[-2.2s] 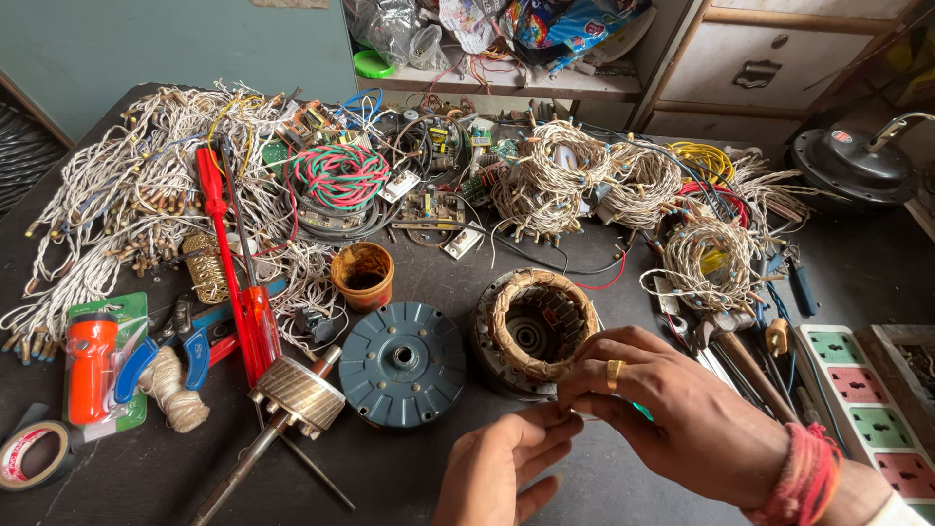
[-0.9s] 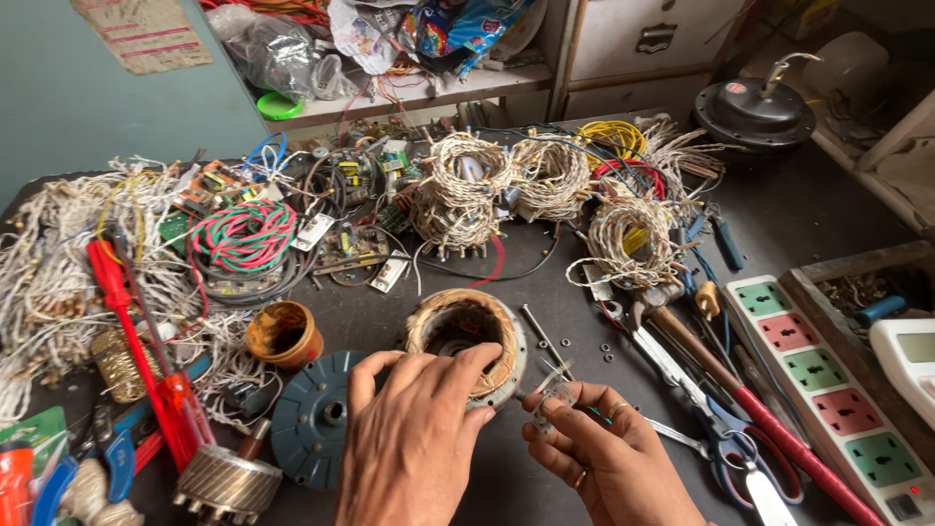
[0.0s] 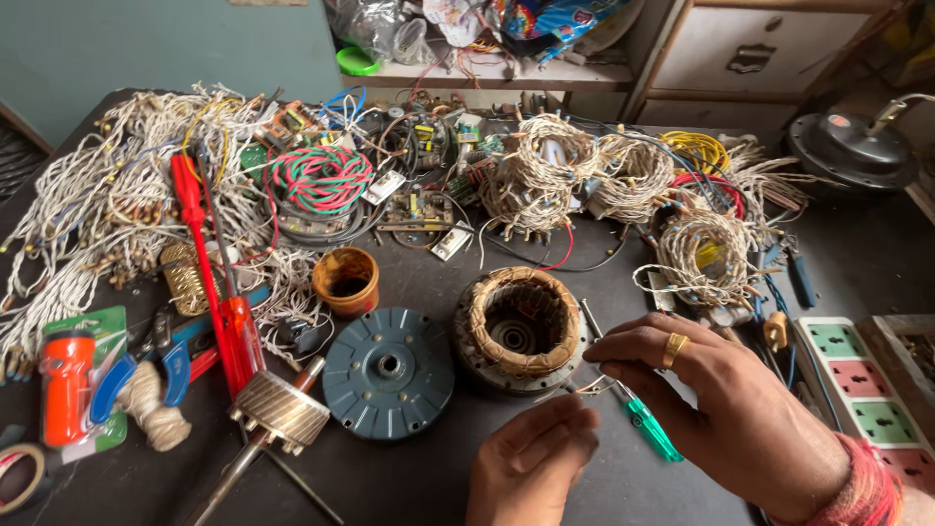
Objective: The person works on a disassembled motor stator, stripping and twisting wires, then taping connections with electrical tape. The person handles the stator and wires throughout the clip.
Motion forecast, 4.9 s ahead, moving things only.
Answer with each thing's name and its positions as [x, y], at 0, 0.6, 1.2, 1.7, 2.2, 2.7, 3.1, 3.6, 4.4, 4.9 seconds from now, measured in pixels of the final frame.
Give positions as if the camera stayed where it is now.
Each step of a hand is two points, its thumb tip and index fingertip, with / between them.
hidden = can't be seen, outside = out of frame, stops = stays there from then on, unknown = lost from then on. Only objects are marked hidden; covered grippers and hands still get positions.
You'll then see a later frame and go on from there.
left hand: [589, 435]/[576, 412] [589, 414]/[583, 389] [588, 431]/[581, 394] [576, 491]/[582, 459] [583, 428]/[571, 395] [582, 434]/[569, 407] [582, 438]/[569, 408] [588, 434]/[582, 398] [581, 416]/[579, 430] [585, 439]/[587, 413]
right hand: [614, 381]/[594, 352] [611, 392]/[556, 362] [591, 401]/[564, 382] [608, 416]/[583, 398] [580, 398]/[543, 374] [579, 405]/[554, 378] [593, 408]/[558, 384] [589, 409]/[555, 383] [592, 403]/[559, 378] [581, 411]/[553, 395]

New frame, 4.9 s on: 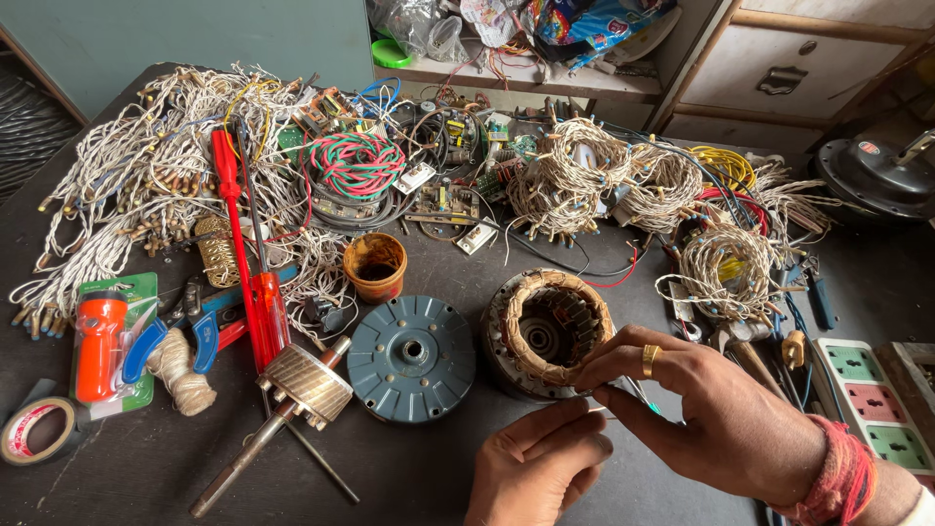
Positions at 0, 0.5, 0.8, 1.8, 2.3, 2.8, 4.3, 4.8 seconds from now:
left hand: [603, 438]/[603, 413] [598, 430]/[587, 405] [598, 430]/[590, 403] [592, 471]/[580, 439] [599, 433]/[583, 406] [600, 448]/[586, 410] [609, 450]/[587, 411] [604, 455]/[591, 411]
right hand: [606, 408]/[580, 391] [601, 409]/[572, 384] [602, 408]/[571, 383] [601, 395]/[584, 370] [599, 412]/[572, 384] [592, 410]/[570, 386] [604, 413]/[579, 392] [600, 417]/[574, 392]

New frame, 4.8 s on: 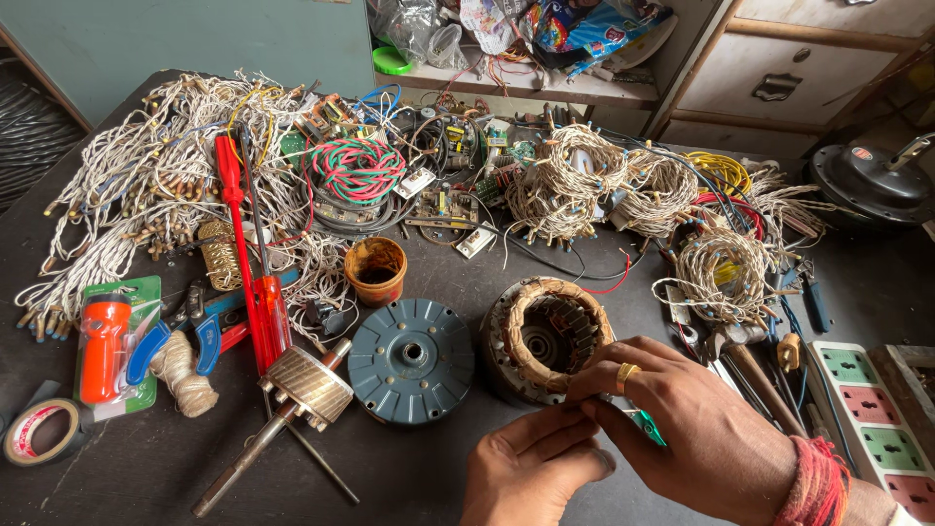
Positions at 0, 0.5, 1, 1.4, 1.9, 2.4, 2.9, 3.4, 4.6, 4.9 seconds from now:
double-edge razor blade: hidden [584, 411] [636, 391] [591, 405] [579, 399] [573, 407] [619, 410] [636, 464] [621, 469] [621, 469]
left hand: [603, 459]/[590, 414] [595, 473]/[588, 441] [573, 427]/[556, 388] [554, 435]/[533, 393] [526, 451]/[533, 407] [546, 442]/[544, 406] [537, 433]/[536, 410] [522, 406]/[517, 395] [574, 377]/[568, 364] [576, 381]/[565, 356]
right hand: [599, 421]/[573, 396] [601, 420]/[585, 393] [658, 393]/[645, 383] [607, 407]/[602, 398] [590, 402]/[584, 395] [589, 405]/[578, 398] [645, 427]/[627, 407] [625, 469]/[627, 442] [600, 390]/[584, 385] [638, 379]/[620, 380]

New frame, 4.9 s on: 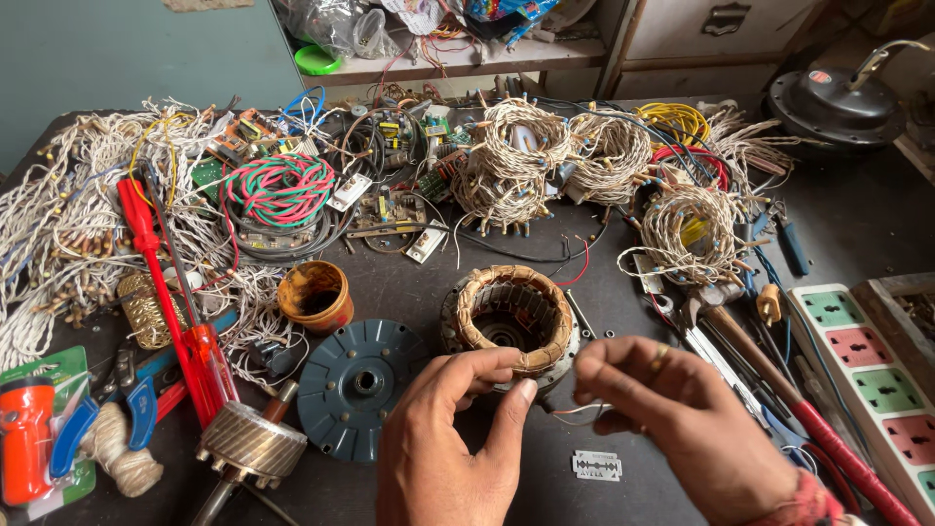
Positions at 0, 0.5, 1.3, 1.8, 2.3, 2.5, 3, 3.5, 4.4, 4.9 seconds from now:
double-edge razor blade: [596, 466] [596, 466] [596, 466] [598, 467] [527, 335] [472, 369] [485, 380] [497, 402] hidden hidden
left hand: [526, 389]/[512, 363] [508, 408]/[493, 333] [534, 408]/[528, 397] [515, 401]/[521, 392] [486, 383]/[515, 391] [482, 382]/[511, 391] [481, 383]/[510, 392] [489, 390]/[516, 406] [481, 402]/[524, 421] [463, 403]/[529, 425]
right hand: [597, 371]/[582, 373] [574, 378]/[554, 321] [596, 447]/[589, 414] [617, 472]/[605, 458] [567, 342]/[536, 324] [497, 361]/[474, 358] [501, 373]/[481, 372] [508, 392]/[488, 389] [522, 414]/[505, 409] [526, 404]/[509, 390]

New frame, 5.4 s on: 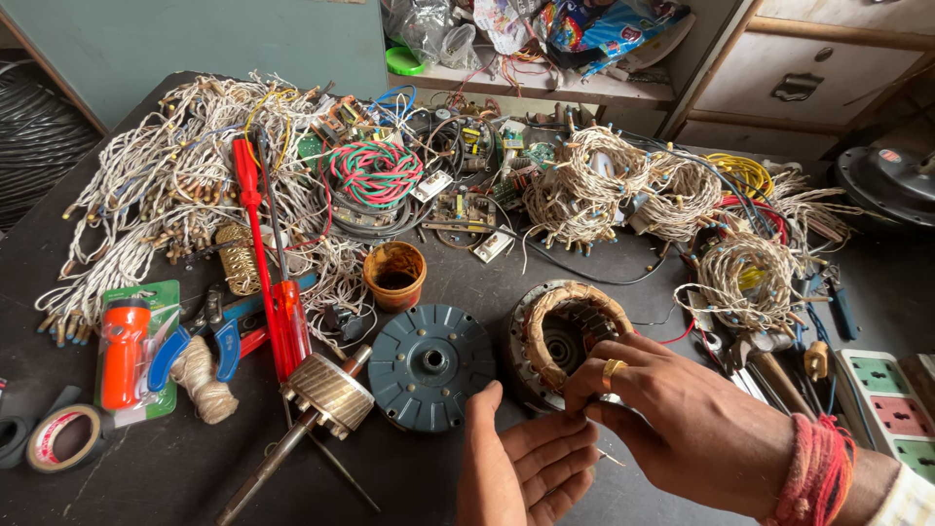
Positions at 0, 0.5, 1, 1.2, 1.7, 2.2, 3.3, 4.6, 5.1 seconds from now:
motor stator with copper windings and lead wires: [571, 342] [571, 342] [571, 342] [571, 342] [571, 342] [571, 342] [571, 342] [580, 335] [587, 331]
left hand: [489, 375]/[578, 424] [504, 388]/[577, 458] [466, 364]/[579, 424] [467, 367]/[579, 434] [461, 370]/[573, 433] [452, 363]/[575, 426] [462, 378]/[573, 440] [550, 374]/[544, 351] [571, 363]/[573, 356]
right hand: [590, 420]/[573, 407] [599, 420]/[585, 394] [594, 421]/[570, 407] [596, 424]/[580, 418] [598, 422]/[580, 402] [590, 425]/[572, 412] [637, 427]/[619, 418] [574, 407]/[573, 381] [589, 389]/[586, 370]

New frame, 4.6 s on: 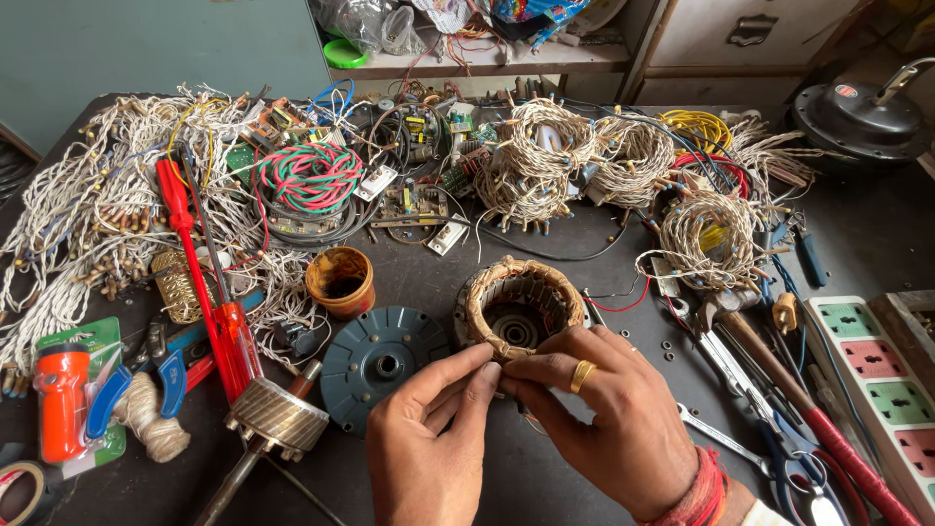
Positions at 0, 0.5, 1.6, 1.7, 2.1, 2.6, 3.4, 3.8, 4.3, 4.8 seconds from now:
left hand: [492, 362]/[488, 339] [510, 349]/[516, 340] [516, 367]/[512, 342] [518, 373]/[513, 351] [517, 386]/[516, 356] [512, 376]/[523, 351] stops
right hand: [517, 394]/[512, 368] [533, 373]/[530, 354] [555, 381]/[552, 353] [556, 380]/[554, 345] [546, 383]/[541, 339] [548, 383]/[544, 352] [563, 363]/[549, 368] [573, 396]/[576, 363] [555, 386]/[542, 349] [550, 394]/[546, 361]

